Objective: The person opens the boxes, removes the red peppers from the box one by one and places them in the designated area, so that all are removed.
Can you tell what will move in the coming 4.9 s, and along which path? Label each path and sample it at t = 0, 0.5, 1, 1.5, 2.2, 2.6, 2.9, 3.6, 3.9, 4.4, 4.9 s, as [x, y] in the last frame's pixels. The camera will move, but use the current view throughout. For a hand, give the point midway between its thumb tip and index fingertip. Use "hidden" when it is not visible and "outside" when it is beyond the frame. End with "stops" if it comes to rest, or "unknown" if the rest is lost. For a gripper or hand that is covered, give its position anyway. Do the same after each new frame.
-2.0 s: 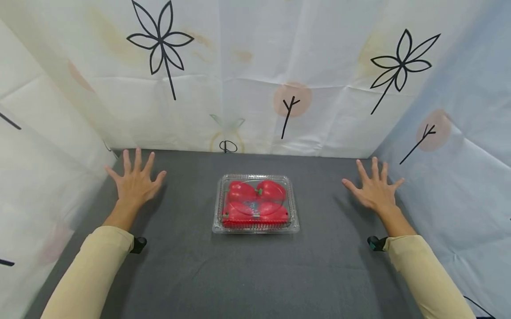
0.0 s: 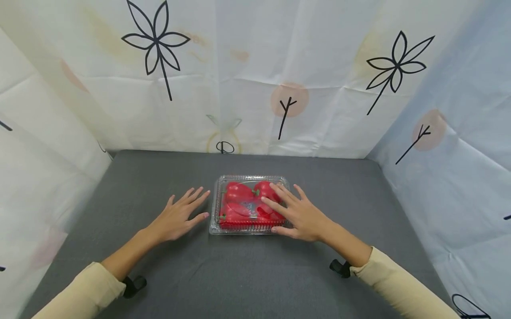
left hand: [205, 205] [210, 210] [211, 214] [210, 214] [211, 218] [213, 218] [214, 217] [215, 217] [215, 217] [217, 216] [217, 213]
right hand: [267, 216] [251, 231] [245, 236] [237, 236] [232, 234] [232, 234] [232, 234] stops

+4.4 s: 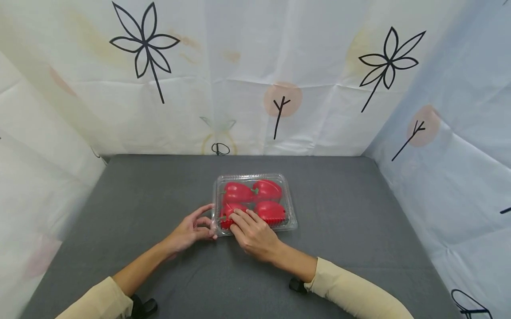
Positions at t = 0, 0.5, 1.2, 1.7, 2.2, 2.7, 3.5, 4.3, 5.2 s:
red bell pepper: [271, 213] [271, 213] [271, 213] [271, 213] [271, 213] [271, 213] [271, 213] [271, 213] [270, 227]
red bell pepper: [267, 191] [267, 191] [267, 191] [267, 191] [267, 191] [267, 191] [267, 191] [267, 191] [270, 201]
red bell pepper: [234, 214] [234, 214] [234, 214] [234, 214] [234, 214] [234, 214] [234, 214] [234, 214] [235, 227]
right hand: [231, 230] [230, 233] [261, 213] [273, 210] [274, 211] [278, 213] [284, 216] [285, 214] [296, 185]

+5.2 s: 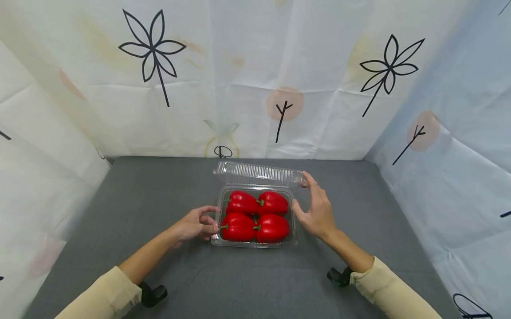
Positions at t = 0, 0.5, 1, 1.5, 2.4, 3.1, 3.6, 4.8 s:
red bell pepper: [273, 229] [277, 236] [277, 242] stops
red bell pepper: [273, 203] [275, 209] [276, 214] stops
red bell pepper: [239, 228] [241, 235] [241, 242] stops
left hand: [218, 220] [220, 228] stops
right hand: [299, 187] [300, 171] [292, 174] [286, 182] [288, 190] [278, 226] [277, 238] [272, 247]

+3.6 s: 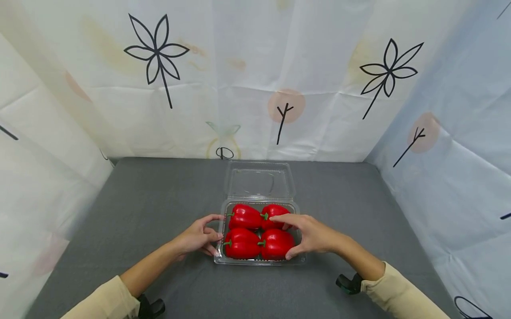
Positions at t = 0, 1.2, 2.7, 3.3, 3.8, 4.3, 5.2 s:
red bell pepper: [277, 244] [276, 244] [277, 243] [277, 242] [277, 240] [290, 215] [337, 182]
right hand: [277, 239] [273, 247] [275, 246] [275, 244] [278, 237] [294, 211] [341, 178]

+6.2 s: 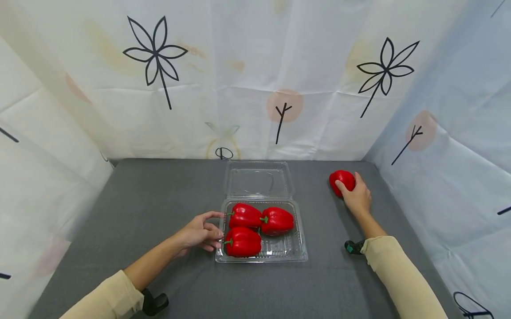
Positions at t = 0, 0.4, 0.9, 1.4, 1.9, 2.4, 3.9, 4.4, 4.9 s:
red bell pepper: [277, 221] [277, 221] [277, 221] [277, 221] [275, 220] [275, 222] [282, 207] [303, 182] [316, 180]
right hand: [348, 177] [339, 171] [306, 182] [280, 208] [273, 221] [271, 222] [277, 205] [302, 178] [315, 173]

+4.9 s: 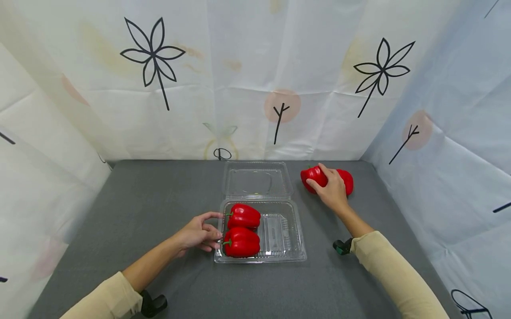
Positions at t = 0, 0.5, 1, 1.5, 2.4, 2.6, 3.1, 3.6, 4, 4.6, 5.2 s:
right hand: [314, 173] [314, 175] [313, 175] [312, 169] [252, 219] [248, 226] [242, 234] [239, 239] [238, 244] stops

